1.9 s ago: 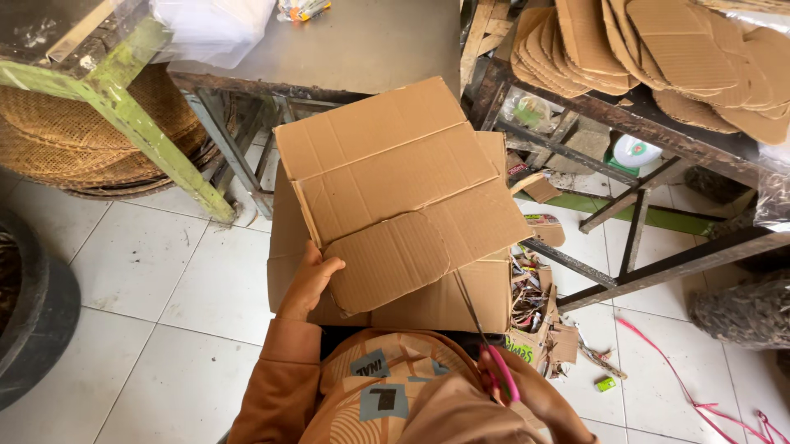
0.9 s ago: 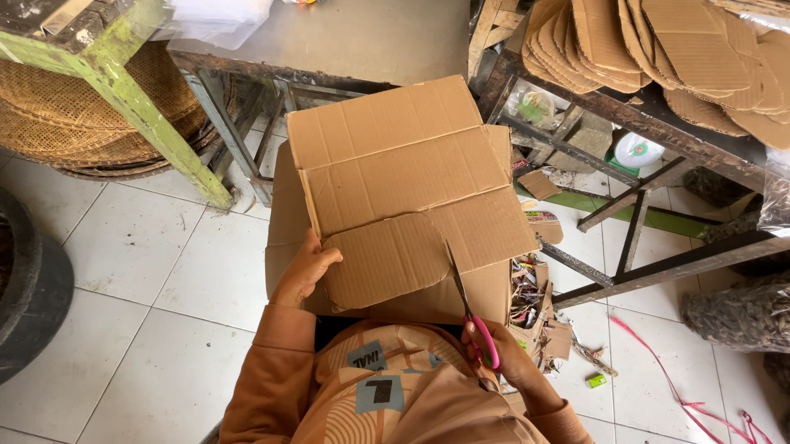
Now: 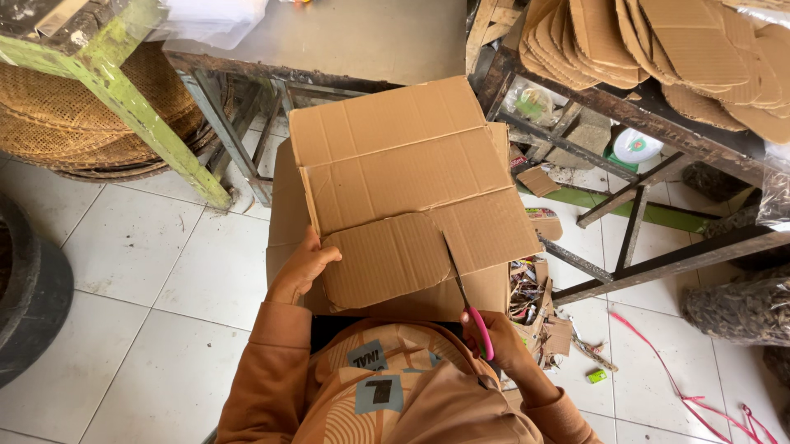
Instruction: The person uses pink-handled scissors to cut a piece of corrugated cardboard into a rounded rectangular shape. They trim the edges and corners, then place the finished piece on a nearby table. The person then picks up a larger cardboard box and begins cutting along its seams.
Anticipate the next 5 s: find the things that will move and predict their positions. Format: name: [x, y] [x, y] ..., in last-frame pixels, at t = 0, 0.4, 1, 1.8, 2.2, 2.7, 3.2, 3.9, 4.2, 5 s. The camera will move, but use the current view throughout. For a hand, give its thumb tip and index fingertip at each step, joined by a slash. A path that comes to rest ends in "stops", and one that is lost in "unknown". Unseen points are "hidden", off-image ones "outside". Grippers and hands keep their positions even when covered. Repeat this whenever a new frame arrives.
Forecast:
pink-handled scissors: [468, 306] [462, 294] [461, 284] [462, 280] [458, 281] [461, 270] [466, 292] [458, 273] [447, 296] [559, 195]
large creased cardboard sheet: [409, 181] [416, 183] [418, 182] [426, 181] [420, 178] [433, 192] [450, 203] [430, 175] [358, 116] [355, 122]
rounded rectangular cardboard piece: [386, 260] [390, 264] [391, 264] [391, 270] [386, 268] [393, 272] [396, 278] [389, 258] [345, 213] [481, 194]
left hand: [338, 253]/[324, 243] [338, 254]/[327, 240] [340, 255]/[331, 239] [339, 261]/[333, 234] [336, 258]/[327, 235] [344, 260]/[341, 227] [347, 254]/[352, 232] [339, 243]/[329, 213] [290, 229]/[275, 207] [328, 230]/[342, 219]
right hand: [463, 313]/[466, 339] [465, 305]/[449, 325] [468, 292]/[446, 304] [461, 291]/[448, 313] [460, 298]/[448, 315] [464, 281]/[452, 304] [455, 330]/[460, 344] [440, 310]/[466, 289] [454, 330]/[475, 303] [521, 217]/[528, 206]

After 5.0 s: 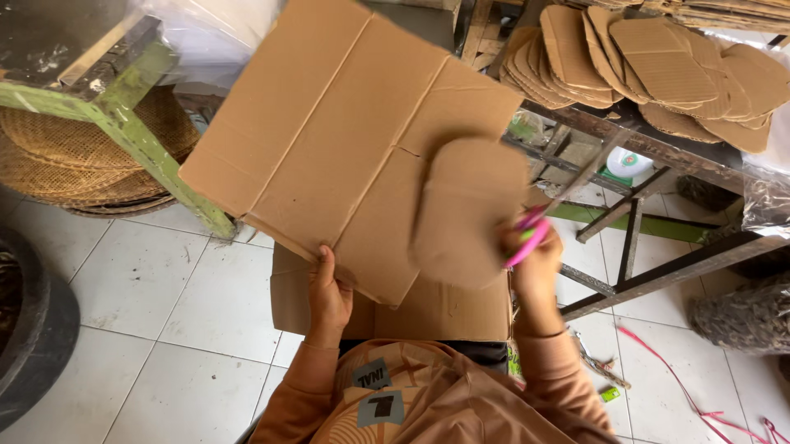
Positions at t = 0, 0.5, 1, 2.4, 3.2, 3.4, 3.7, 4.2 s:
pink-handled scissors: [547, 210] [740, 76] [467, 339] [439, 305] [440, 298] [442, 295] [441, 290] [439, 287]
large creased cardboard sheet: [349, 148] [319, 189] [360, 193] [378, 197] [377, 192] [375, 189] [371, 183] [367, 175]
rounded rectangular cardboard piece: [469, 212] [654, 48] stops
left hand: [326, 252]/[339, 240] [361, 261]/[367, 247] [406, 253]/[412, 261] [416, 267]/[419, 272] [418, 270]/[424, 273] stops
right hand: [512, 233]/[518, 222] [753, 61]/[725, 50] [471, 354]/[455, 367] [441, 314]/[428, 330] [436, 315]/[433, 327] [440, 312]/[438, 315] [442, 308]/[431, 322] [436, 309]/[433, 322]

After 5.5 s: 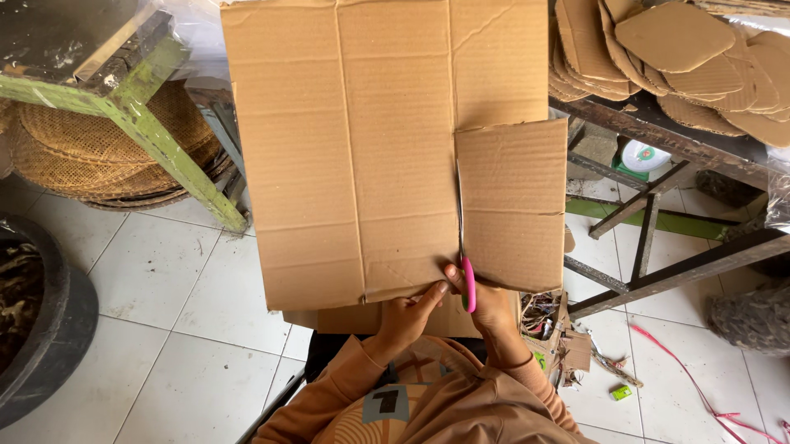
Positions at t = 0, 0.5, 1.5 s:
pink-handled scissors: [463, 242] [444, 265] [478, 236]
large creased cardboard sheet: [397, 146] [403, 107] [419, 126]
left hand: [441, 285]/[444, 292] [370, 220]/[375, 216] [363, 236]/[375, 230]
right hand: [451, 269]/[454, 268] [475, 295]/[426, 299] [516, 272]/[462, 264]

